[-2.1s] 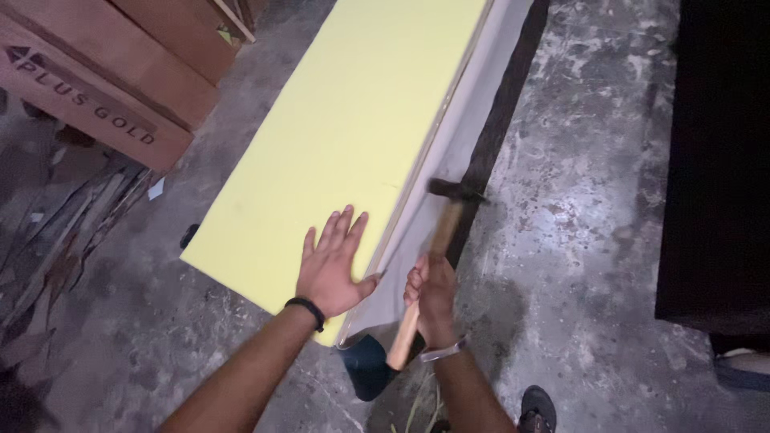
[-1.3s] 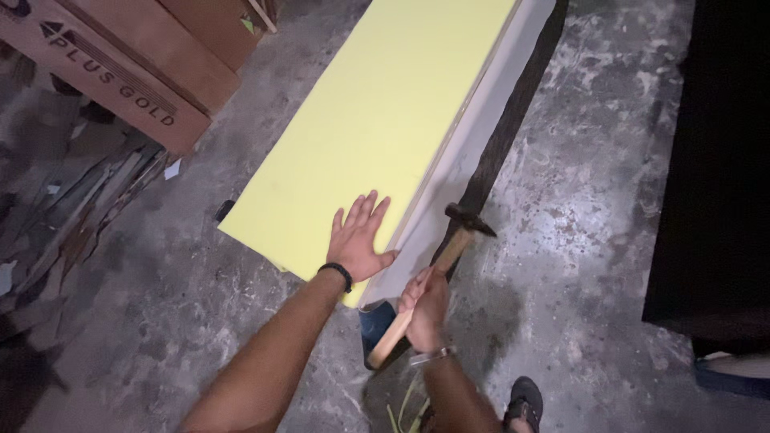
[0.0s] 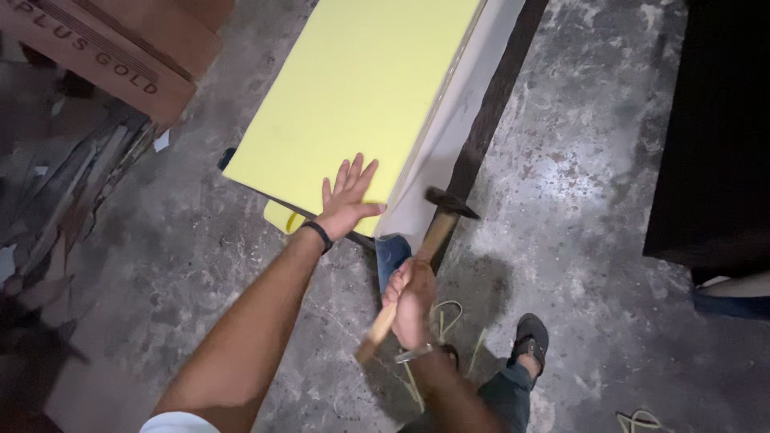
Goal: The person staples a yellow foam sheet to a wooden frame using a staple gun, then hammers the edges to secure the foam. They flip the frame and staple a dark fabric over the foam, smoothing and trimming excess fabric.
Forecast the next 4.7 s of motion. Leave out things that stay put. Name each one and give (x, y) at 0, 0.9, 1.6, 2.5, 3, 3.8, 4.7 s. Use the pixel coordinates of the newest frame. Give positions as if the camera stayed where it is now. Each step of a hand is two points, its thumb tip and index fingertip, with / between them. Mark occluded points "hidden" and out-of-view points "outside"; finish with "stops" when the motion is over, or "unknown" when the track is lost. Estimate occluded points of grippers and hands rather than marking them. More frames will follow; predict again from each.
wooden-handled hammer: (419, 262) (383, 292) (387, 311) (407, 245) (447, 171) outside outside
left hand: (382, 204)/(373, 160) (373, 195)/(375, 160) (373, 197)/(376, 162) (377, 207)/(376, 164) (417, 169)/(387, 122) outside outside
right hand: (424, 251)/(404, 269) (399, 281)/(382, 299) (398, 300)/(377, 314) (416, 231)/(398, 249) (451, 147)/(439, 170) outside outside

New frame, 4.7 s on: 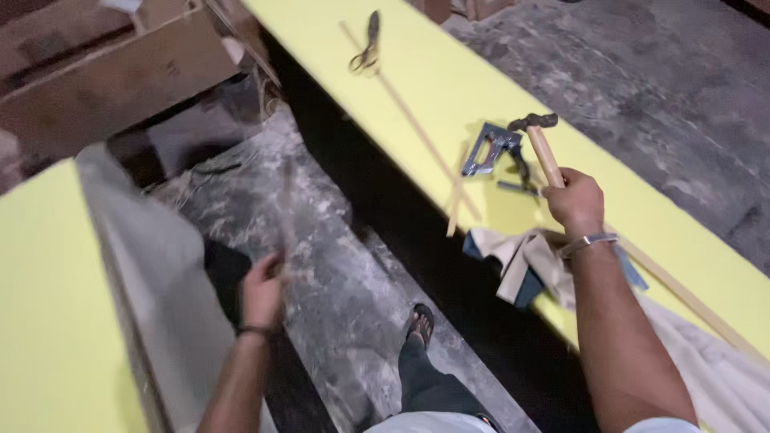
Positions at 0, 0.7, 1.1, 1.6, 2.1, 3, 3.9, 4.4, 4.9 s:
wooden-handled hammer: (555, 176) (577, 203) stops
flat metal ruler: (286, 229) (442, 126) (447, 113) stops
metal staple gun: (493, 152) (493, 149) (507, 133) (536, 160) (539, 205) (541, 208) (525, 207) (516, 143) (565, 182)
short staple strip: hidden hidden hidden (499, 93) (496, 149) hidden (544, 160) hidden hidden
long staple strip: (515, 188) (515, 188) (515, 188) (515, 188) (515, 188) hidden hidden hidden (531, 191)
left hand: (284, 278)/(279, 258) (462, 166)/(462, 152) (461, 137)/(467, 125) (477, 128)/(491, 118) (494, 162)/(495, 148) (558, 163)/(551, 160) (553, 170)/(543, 168) (503, 92)/(514, 118) (523, 173)/(522, 173)
right hand: (545, 190)/(556, 173) (498, 145)/(525, 143) (523, 143)/(522, 144) (580, 193)/(564, 181) (585, 217)/(563, 212) (568, 217)/(549, 206) (569, 217)/(553, 210) (558, 155)/(547, 155) (614, 185)/(591, 182)

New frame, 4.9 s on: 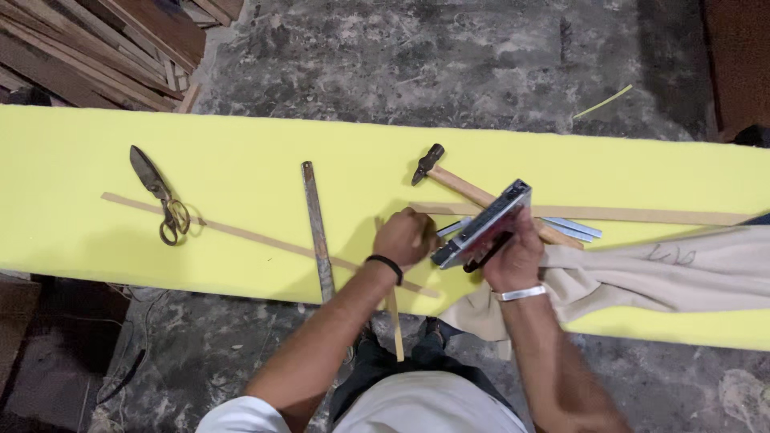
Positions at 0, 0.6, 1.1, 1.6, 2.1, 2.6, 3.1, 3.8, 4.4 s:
metal staple gun: (484, 225) (472, 239) (482, 235) (363, 227) (280, 204) (170, 321) outside outside outside
long staple strip: (450, 229) (425, 203) (424, 217) (339, 261) (243, 311) (134, 369) outside outside outside
left hand: (435, 229)/(431, 224) (405, 221)/(412, 204) (397, 230)/(406, 221) (350, 211)/(343, 207) (190, 229)/(192, 219) outside outside outside outside
right hand: (531, 207)/(503, 207) (522, 213)/(501, 216) (529, 212)/(505, 214) (386, 194)/(357, 210) (278, 174)/(273, 190) (111, 314)/(113, 346) outside outside outside

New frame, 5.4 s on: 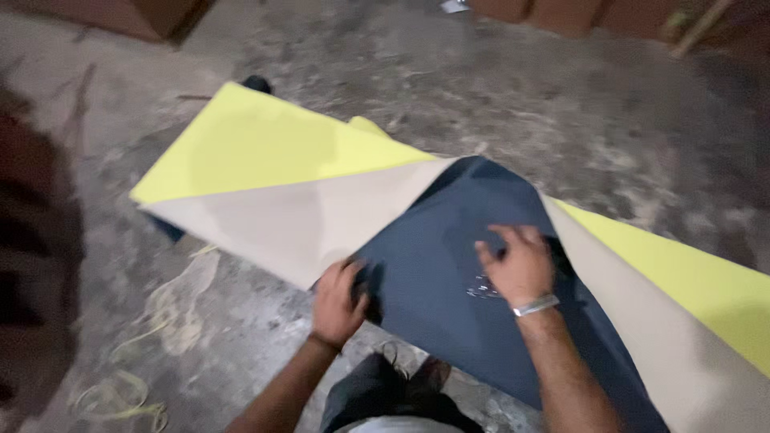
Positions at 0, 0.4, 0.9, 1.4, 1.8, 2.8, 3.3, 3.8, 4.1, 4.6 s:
metal staple gun: (491, 279) (520, 266) stops
dark blue fabric with beige backing: (463, 259) (448, 254) (342, 212) (373, 228) (379, 233) (502, 309) (568, 319) (682, 357) (720, 366) (766, 396)
left hand: (362, 295)/(359, 264) (275, 273)/(291, 267) (218, 96)/(214, 103) (246, 104)/(248, 96) (255, 84)/(255, 83) (609, 331)/(632, 303) (687, 300)/(685, 259) outside outside outside
right hand: (480, 247)/(495, 229) (355, 182)/(357, 182) (370, 133)/(382, 132) (305, 147)/(328, 128) (366, 131)/(379, 135) (646, 322)/(694, 305) outside outside outside outside

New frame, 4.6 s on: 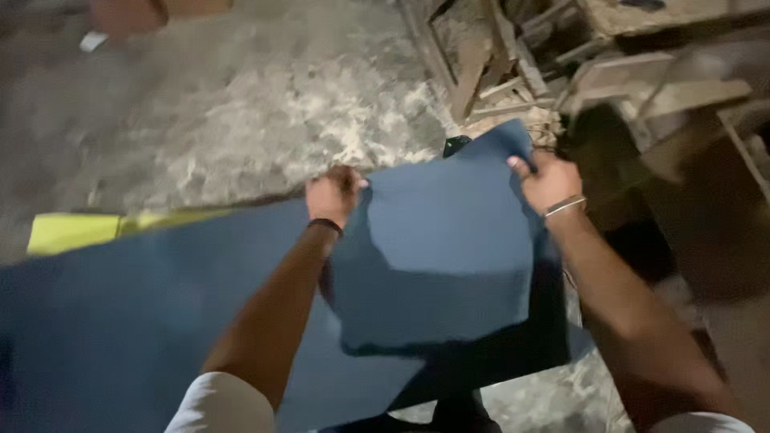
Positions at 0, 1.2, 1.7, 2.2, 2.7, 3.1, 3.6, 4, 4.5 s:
large scissors: hidden outside outside outside outside (196, 353) (206, 340) (213, 330) (215, 337)
dark blue fabric with beige backing: (313, 301) (135, 339) stops
left hand: (367, 185)/(362, 183) outside outside outside outside (238, 345)/(220, 360) (249, 337)/(213, 364) (260, 299)/(223, 341) (307, 261)/(288, 300)
right hand: (516, 163)/(534, 165) (325, 341)/(295, 320) unknown

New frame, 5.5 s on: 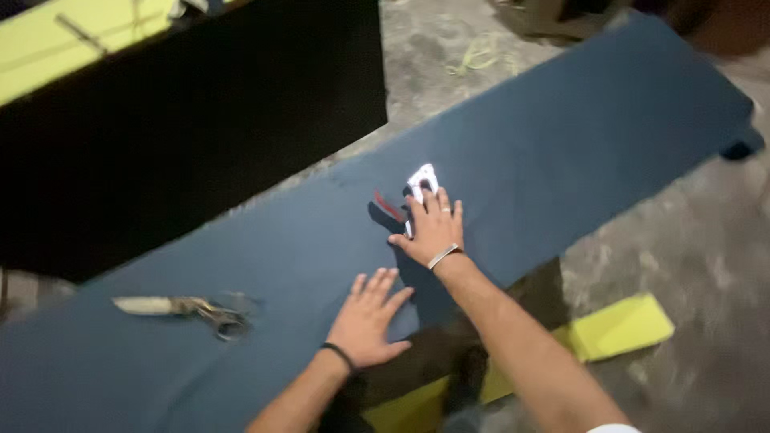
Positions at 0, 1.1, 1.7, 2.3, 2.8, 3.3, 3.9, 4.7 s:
metal staple gun: (416, 198) (525, 137) stops
dark blue fabric with beige backing: (397, 235) (368, 250) (355, 257) (377, 247) (390, 235) (358, 222) (380, 250) (392, 236)
left hand: (405, 348)/(406, 289) (387, 344)/(391, 321) (383, 337)/(384, 336) (247, 226)/(235, 219) (353, 153)/(356, 160) (409, 283)/(423, 250) (428, 329)/(446, 301) (418, 337)/(442, 321)
right hand: (396, 242)/(414, 196) (468, 239)/(478, 226) (413, 323)/(412, 318) (425, 327)/(424, 329) (414, 327)/(417, 326) (420, 329)/(420, 328) (443, 318)/(461, 319) (514, 211)/(517, 198)

